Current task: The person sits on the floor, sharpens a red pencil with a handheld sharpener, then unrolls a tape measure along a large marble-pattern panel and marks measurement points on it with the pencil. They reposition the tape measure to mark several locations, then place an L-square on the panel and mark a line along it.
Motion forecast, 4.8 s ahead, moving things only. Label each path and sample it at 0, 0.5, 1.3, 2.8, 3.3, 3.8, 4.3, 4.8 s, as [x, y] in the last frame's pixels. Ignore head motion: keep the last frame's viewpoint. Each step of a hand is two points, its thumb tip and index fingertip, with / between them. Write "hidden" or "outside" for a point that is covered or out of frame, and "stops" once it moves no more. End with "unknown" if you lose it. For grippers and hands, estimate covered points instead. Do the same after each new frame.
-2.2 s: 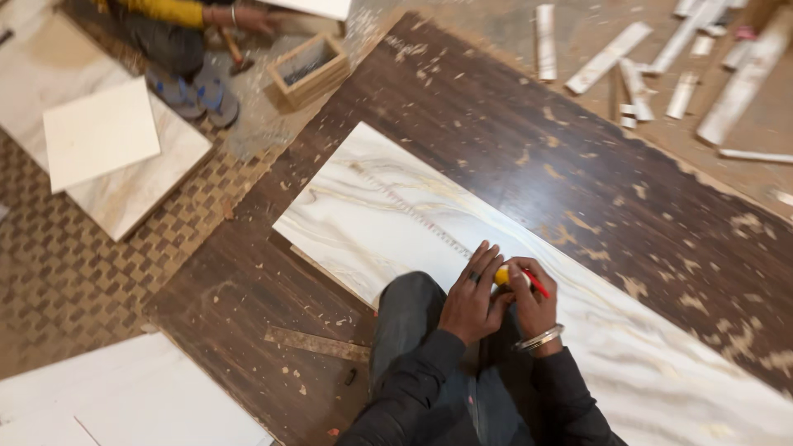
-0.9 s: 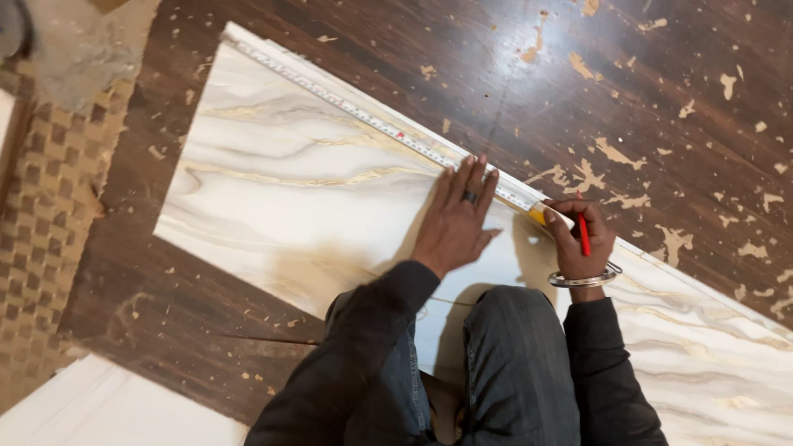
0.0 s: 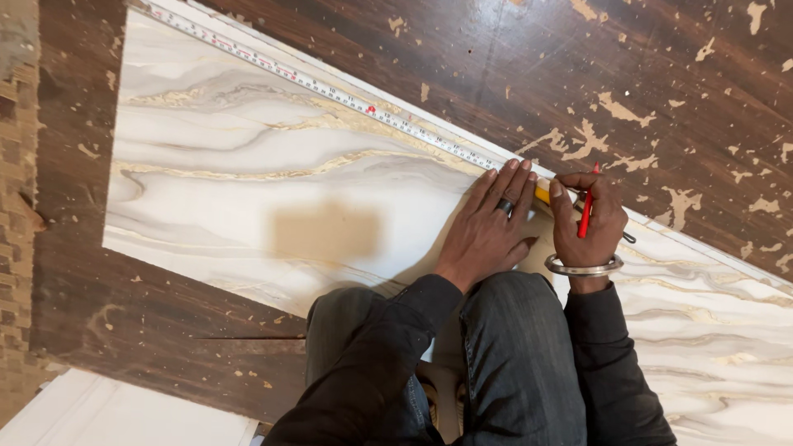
yellow and white tape measure: [553, 196] [554, 193] [523, 180] [490, 172] [472, 165] [499, 170] [493, 175] [505, 220]
red pencil: [589, 204] [582, 205] [555, 191] [534, 183] [514, 178] [545, 181] [530, 183] [549, 225]
left hand: [529, 240]/[528, 171] [522, 218]/[528, 172] [485, 163]/[497, 144] [221, 54]/[235, 19] [177, 39]/[183, 30] [173, 44]/[182, 27] [169, 41]/[137, 19] [483, 205]/[487, 201]
right hand: [556, 180]/[566, 178] [539, 193]/[561, 182] [505, 185]/[529, 167] [492, 182]/[512, 164] [472, 177]/[494, 159] [497, 180]/[518, 164] [482, 185]/[505, 165] [489, 233]/[514, 209]

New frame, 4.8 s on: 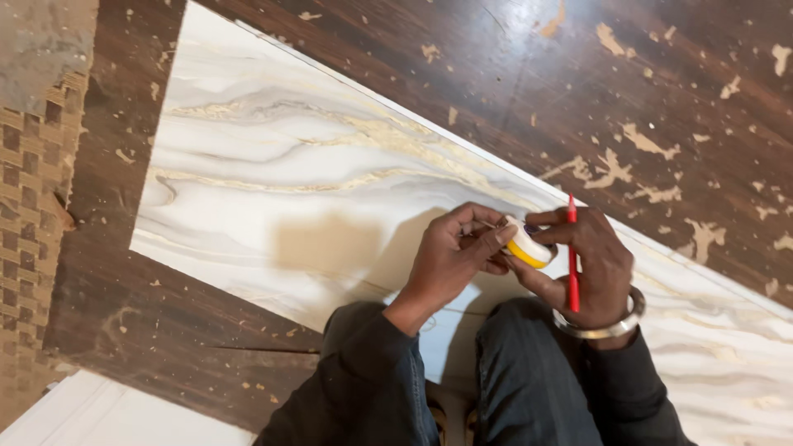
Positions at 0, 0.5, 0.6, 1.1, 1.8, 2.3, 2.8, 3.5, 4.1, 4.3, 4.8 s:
yellow and white tape measure: [528, 245] [534, 240] [558, 231] [594, 239] [597, 242] [606, 247] [613, 249] [621, 266] [618, 265] [619, 263] [625, 271]
red pencil: [572, 253] [561, 250] [585, 251] [622, 254] [631, 255] [641, 256] [640, 261] [556, 200] [545, 214] stops
left hand: [506, 230]/[509, 226] [473, 226]/[471, 213] [434, 188]/[435, 182] [437, 171]/[420, 162] [566, 245]/[593, 214] [582, 253]/[609, 215] [588, 262]/[605, 210] [564, 261]/[574, 223] [560, 265]/[571, 225] [564, 264]/[575, 223] [562, 279]/[565, 244]
right hand: [511, 258]/[538, 235] [528, 252]/[556, 251] [549, 237]/[576, 246] [591, 242]/[618, 256] [596, 248]/[617, 255] [604, 251]/[631, 260] [598, 252]/[632, 255] [568, 188]/[535, 171] [540, 187]/[513, 184] [540, 186]/[513, 182] [521, 192]/[508, 186]

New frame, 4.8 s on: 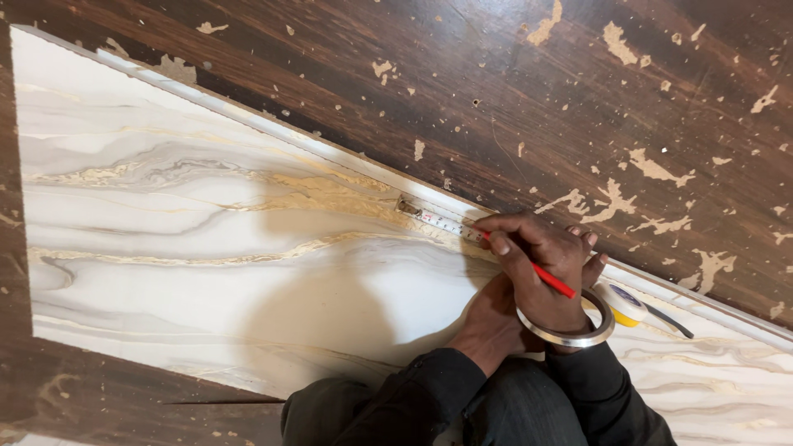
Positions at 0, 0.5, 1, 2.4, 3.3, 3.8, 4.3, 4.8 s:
yellow and white tape measure: [622, 305] [624, 306] [625, 306] [627, 308] [627, 308] [627, 309] [610, 295] [586, 294]
red pencil: [528, 265] [524, 243] [523, 240] [525, 237] [526, 236] [546, 239] [642, 300] [619, 294]
left hand: [552, 310]/[555, 270] [546, 307]/[544, 295] [547, 304]/[545, 291] [547, 301]/[547, 279] [546, 301]/[543, 289] [551, 304]/[549, 290] [581, 320]/[597, 249] [540, 266]/[570, 246]
right hand: [505, 235]/[489, 223] [498, 237]/[490, 221] [493, 234]/[490, 221] [494, 230]/[491, 219] [493, 229]/[490, 217] [510, 229]/[508, 218] [600, 295]/[623, 268] [569, 296]/[590, 272]

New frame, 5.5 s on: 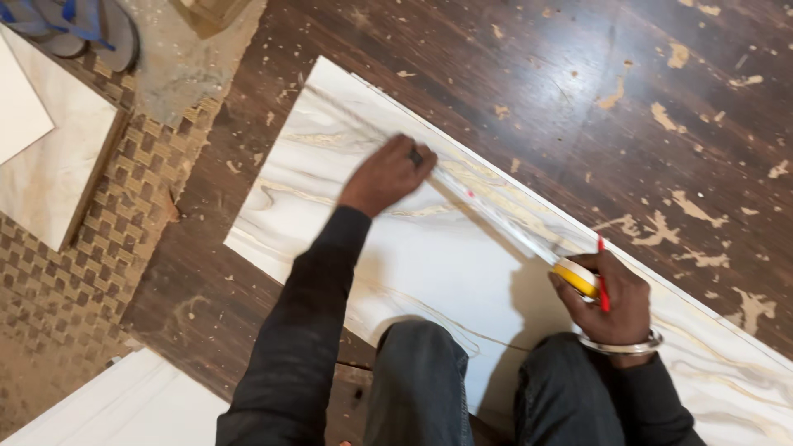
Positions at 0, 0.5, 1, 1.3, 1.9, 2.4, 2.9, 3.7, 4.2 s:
yellow and white tape measure: [575, 278] [586, 272] [637, 282] [630, 286] [632, 294] [644, 303] [649, 310] stops
red pencil: [602, 275] [614, 273] [666, 284] [660, 289] [685, 284] [565, 235] [566, 242] [554, 236] [556, 234]
left hand: [417, 168]/[428, 157] [414, 163]/[432, 139] [572, 308]/[583, 255] [591, 318]/[608, 262] [604, 333]/[608, 270] [592, 327]/[594, 293] [581, 330]/[581, 320] [584, 332]/[582, 317] [586, 331]/[587, 316]
right hand: [554, 275]/[574, 260] [567, 272]/[588, 261] [618, 285]/[634, 269] [616, 289]/[634, 273] [659, 270]/[657, 252] [568, 222]/[548, 208] [546, 220]/[537, 208] [535, 223]/[532, 214] [537, 221]/[533, 213]

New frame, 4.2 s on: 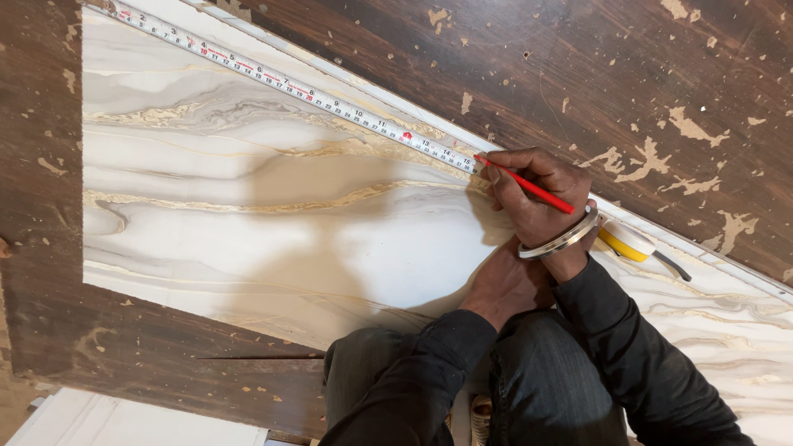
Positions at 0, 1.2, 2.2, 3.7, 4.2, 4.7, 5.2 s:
yellow and white tape measure: [626, 242] [627, 242] [628, 242] [639, 249] [644, 256] [636, 250] [635, 249]
red pencil: [524, 183] [527, 181] [529, 165] [555, 141] [583, 169] [558, 187] [545, 190]
left hand: [558, 274]/[558, 255] [555, 272]/[551, 260] [557, 277]/[565, 254] [573, 276]/[586, 238] [575, 272]/[579, 245] [568, 271]/[573, 244] [555, 275]/[559, 263]
right hand: [499, 168]/[493, 157] [495, 165]/[491, 154] [493, 150]/[508, 129] [526, 123]/[543, 98] [563, 143]/[547, 133] [532, 164]/[521, 154] [516, 171]/[512, 164]

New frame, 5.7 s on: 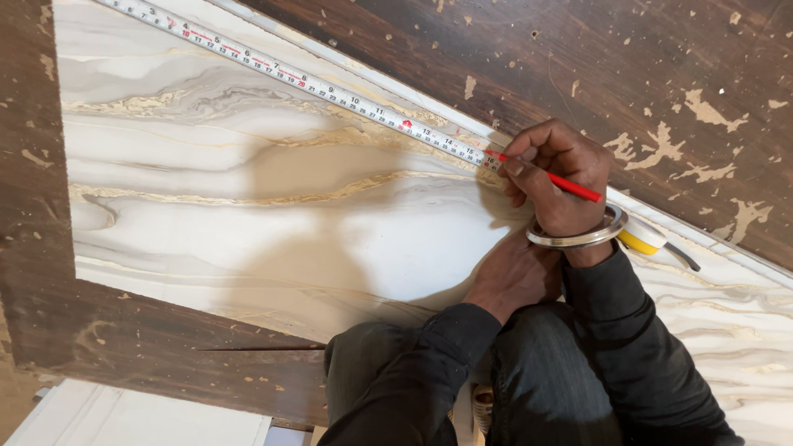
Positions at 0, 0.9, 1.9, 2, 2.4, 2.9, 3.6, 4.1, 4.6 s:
red pencil: [545, 175] [546, 147] [520, 149] [518, 145] [539, 147] [534, 142] [529, 145] [539, 145] [563, 148]
left hand: [561, 263]/[568, 245] [569, 265]/[562, 254] [573, 266]/[582, 233] [575, 264]/[583, 231] [574, 266]/[582, 246] [572, 265]/[581, 242] [567, 263]/[574, 240] [574, 266]/[582, 236] [573, 265]/[582, 229]
right hand: [517, 157]/[514, 150] [517, 124]/[522, 116] [452, 128]/[494, 118] [446, 130]/[492, 119] [465, 124]/[506, 120] [458, 122]/[506, 113] [463, 125]/[509, 126] [470, 135]/[513, 139] [481, 136]/[529, 142]

